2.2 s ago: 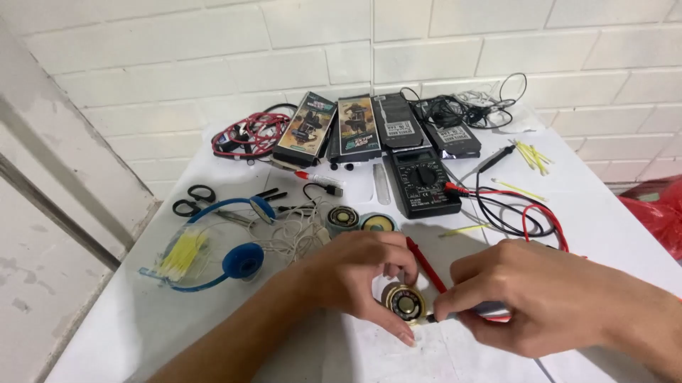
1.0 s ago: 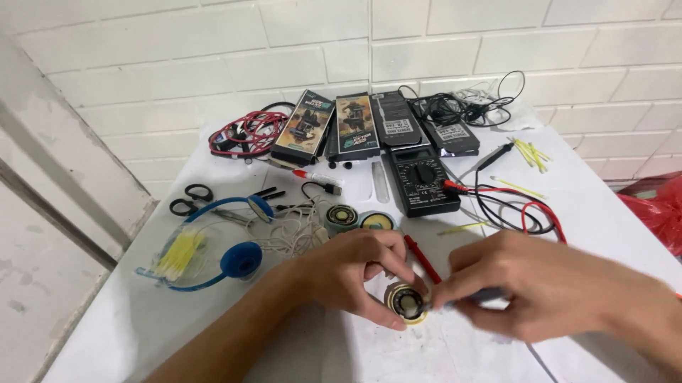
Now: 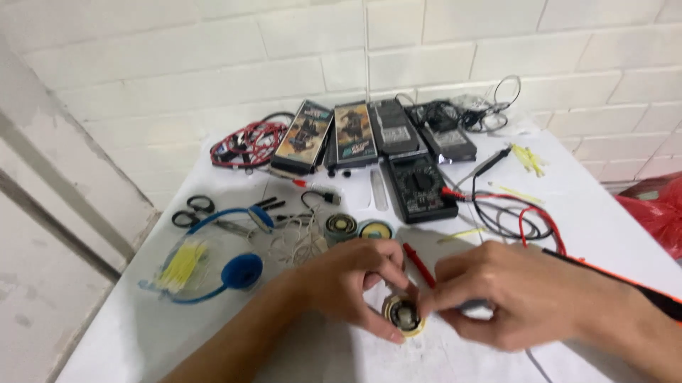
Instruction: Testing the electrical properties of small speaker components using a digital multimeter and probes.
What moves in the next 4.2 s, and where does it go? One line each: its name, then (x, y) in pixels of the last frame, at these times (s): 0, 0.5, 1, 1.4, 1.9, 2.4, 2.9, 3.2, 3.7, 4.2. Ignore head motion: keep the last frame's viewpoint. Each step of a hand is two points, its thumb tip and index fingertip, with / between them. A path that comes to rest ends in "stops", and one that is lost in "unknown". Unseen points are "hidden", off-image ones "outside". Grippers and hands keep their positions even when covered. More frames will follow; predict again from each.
small brush with light blue and black handle: (471, 304) (473, 293) (458, 291) (460, 287) (472, 299) (474, 305) (474, 303) (468, 303) (471, 306) (459, 293)
left hand: (393, 343)/(418, 297) (394, 339)/(416, 291) (388, 346)/(397, 289) (395, 342)/(413, 288) (399, 338)/(417, 293) (395, 341)/(414, 297) (397, 341)/(414, 292) (398, 339)/(419, 301) (395, 342)/(422, 297) (398, 342)/(420, 295)
right hand: (447, 316)/(419, 325) (448, 306)/(418, 311) (447, 305)/(404, 284) (449, 302)/(436, 290) (450, 321)/(426, 319) (447, 319)/(421, 328) (445, 313)/(419, 326) (444, 311)/(415, 319) (445, 315)/(418, 321) (454, 300)/(408, 294)

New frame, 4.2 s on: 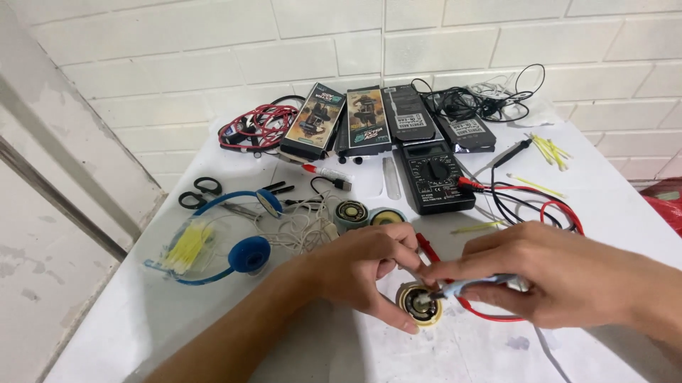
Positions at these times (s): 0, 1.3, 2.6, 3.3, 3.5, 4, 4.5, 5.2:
small brush with light blue and black handle: (474, 284) (475, 282) (473, 270) (476, 269) (479, 279) (475, 273) (475, 280) (480, 282)
right hand: (468, 292)/(420, 284) (468, 301)/(451, 295) (461, 286)/(440, 284) (461, 287)/(445, 286) (464, 293)/(446, 300) (465, 284)/(444, 286) (466, 291)/(443, 293) (469, 294)/(448, 296)

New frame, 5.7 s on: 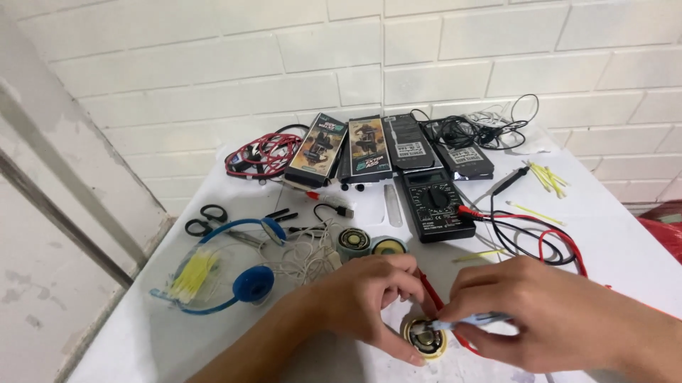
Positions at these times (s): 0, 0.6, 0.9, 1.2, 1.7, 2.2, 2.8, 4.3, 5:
small brush with light blue and black handle: (475, 320) (474, 317) (478, 313) (482, 328) (481, 319) (489, 326) (485, 333) (486, 324) (438, 325)
right hand: (455, 333)/(437, 331) (458, 331)/(439, 330) (466, 331)/(449, 327) (466, 343)/(439, 346) (478, 332)/(424, 312) (466, 340)/(441, 346) (458, 343)/(428, 350) (474, 337)/(446, 336) (473, 339)/(437, 339)

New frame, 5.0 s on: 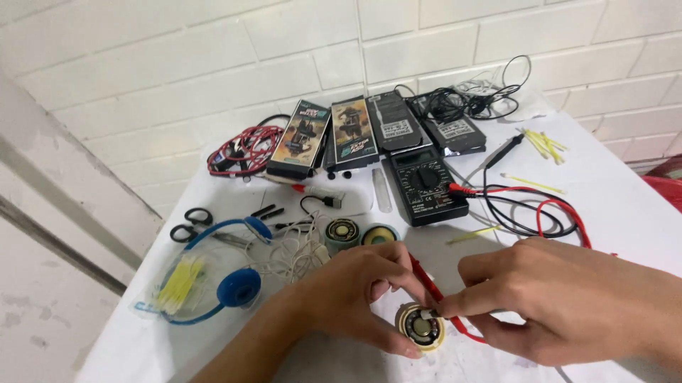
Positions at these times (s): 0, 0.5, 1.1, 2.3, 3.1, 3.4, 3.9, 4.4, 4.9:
gold-rimmed round speaker driver: (422, 328) (421, 324) (420, 324) (338, 238) (463, 268) (465, 283) stops
light blue speaker housing with yellow foam: (379, 236) (379, 236) (379, 236) (379, 236) (378, 239) (377, 240) (409, 260) (404, 241) (408, 241)
small brush with light blue and black handle: (435, 314) (487, 312) (499, 313) (504, 193) (494, 190) (479, 206) (482, 257) (467, 248) (454, 263)
left hand: (409, 356)/(429, 308) (410, 354)/(418, 307) (406, 351)/(424, 303) (349, 255)/(346, 215) (456, 297)/(455, 228) (387, 269)/(380, 219) (415, 291)/(417, 244) (408, 271)/(424, 221) (413, 264)/(427, 243)
right hand: (472, 326)/(435, 328) (465, 321)/(440, 329) (469, 333)/(446, 348) (502, 199)/(468, 179) (493, 198)/(460, 154) (478, 214)/(445, 169) (453, 261)/(417, 252) (451, 253)/(414, 237) (444, 268)/(404, 251)

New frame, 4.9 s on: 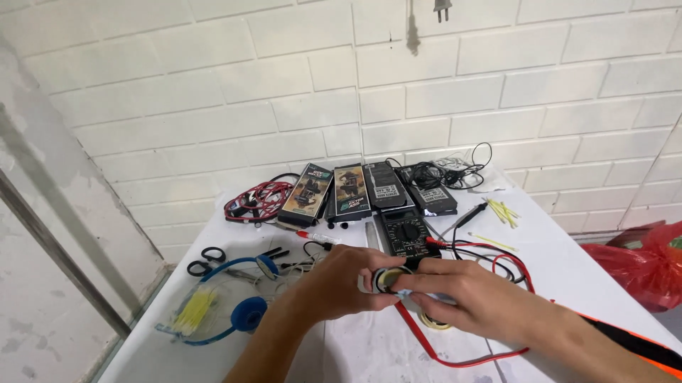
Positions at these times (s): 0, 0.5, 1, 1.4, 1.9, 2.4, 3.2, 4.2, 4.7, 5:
light blue speaker housing with yellow foam: (390, 280) (394, 271) (399, 241) (396, 244) (398, 241) (398, 245) (387, 240) (401, 257) (396, 250) (398, 252)
small brush with light blue and black handle: (424, 296) (436, 281) (438, 262) (439, 267) (445, 259) (445, 264) (441, 264) (441, 277) stops
left hand: (393, 298)/(405, 282) (398, 295)/(403, 254) (399, 257)/(399, 223) (393, 248)/(396, 217) (400, 250)/(390, 214) (408, 260)/(403, 223) (378, 240)/(395, 229) (395, 259)/(402, 230) (383, 245)/(389, 224) (386, 239)/(401, 230)
right hand: (416, 299)/(386, 286) (421, 279)/(396, 263) (423, 259)/(403, 238) (421, 264)/(398, 245) (427, 253)/(408, 230) (428, 259)/(406, 238) (428, 261)/(406, 239) (421, 271)/(395, 256) (420, 267)/(400, 249) (422, 266)/(400, 250)

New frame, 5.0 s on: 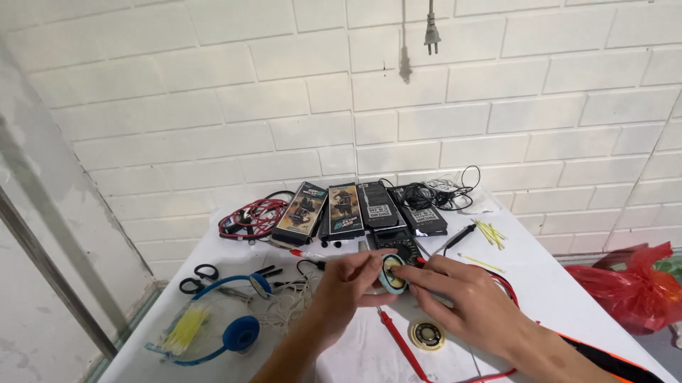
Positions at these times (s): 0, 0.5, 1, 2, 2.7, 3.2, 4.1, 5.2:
gold-rimmed round speaker driver: (426, 334) (426, 334) (426, 334) (426, 334) (426, 307) (418, 281) (408, 282) (402, 272)
light blue speaker housing with yellow foam: (392, 273) (388, 272) (386, 271) (350, 239) (356, 249) (385, 278) (396, 280) (394, 264)
left hand: (381, 260)/(395, 251) (371, 254)/(393, 246) (365, 258)/(395, 244) (346, 235)/(358, 220) (349, 243)/(360, 229) (388, 283)/(390, 256) (392, 270)/(408, 257) (394, 272)/(400, 255)
right hand: (416, 288)/(395, 272) (418, 281)/(399, 258) (416, 282)/(398, 261) (425, 306)/(412, 291) (436, 321)/(420, 308) (414, 302)/(410, 267) (410, 306)/(407, 271) (422, 271)/(406, 275)

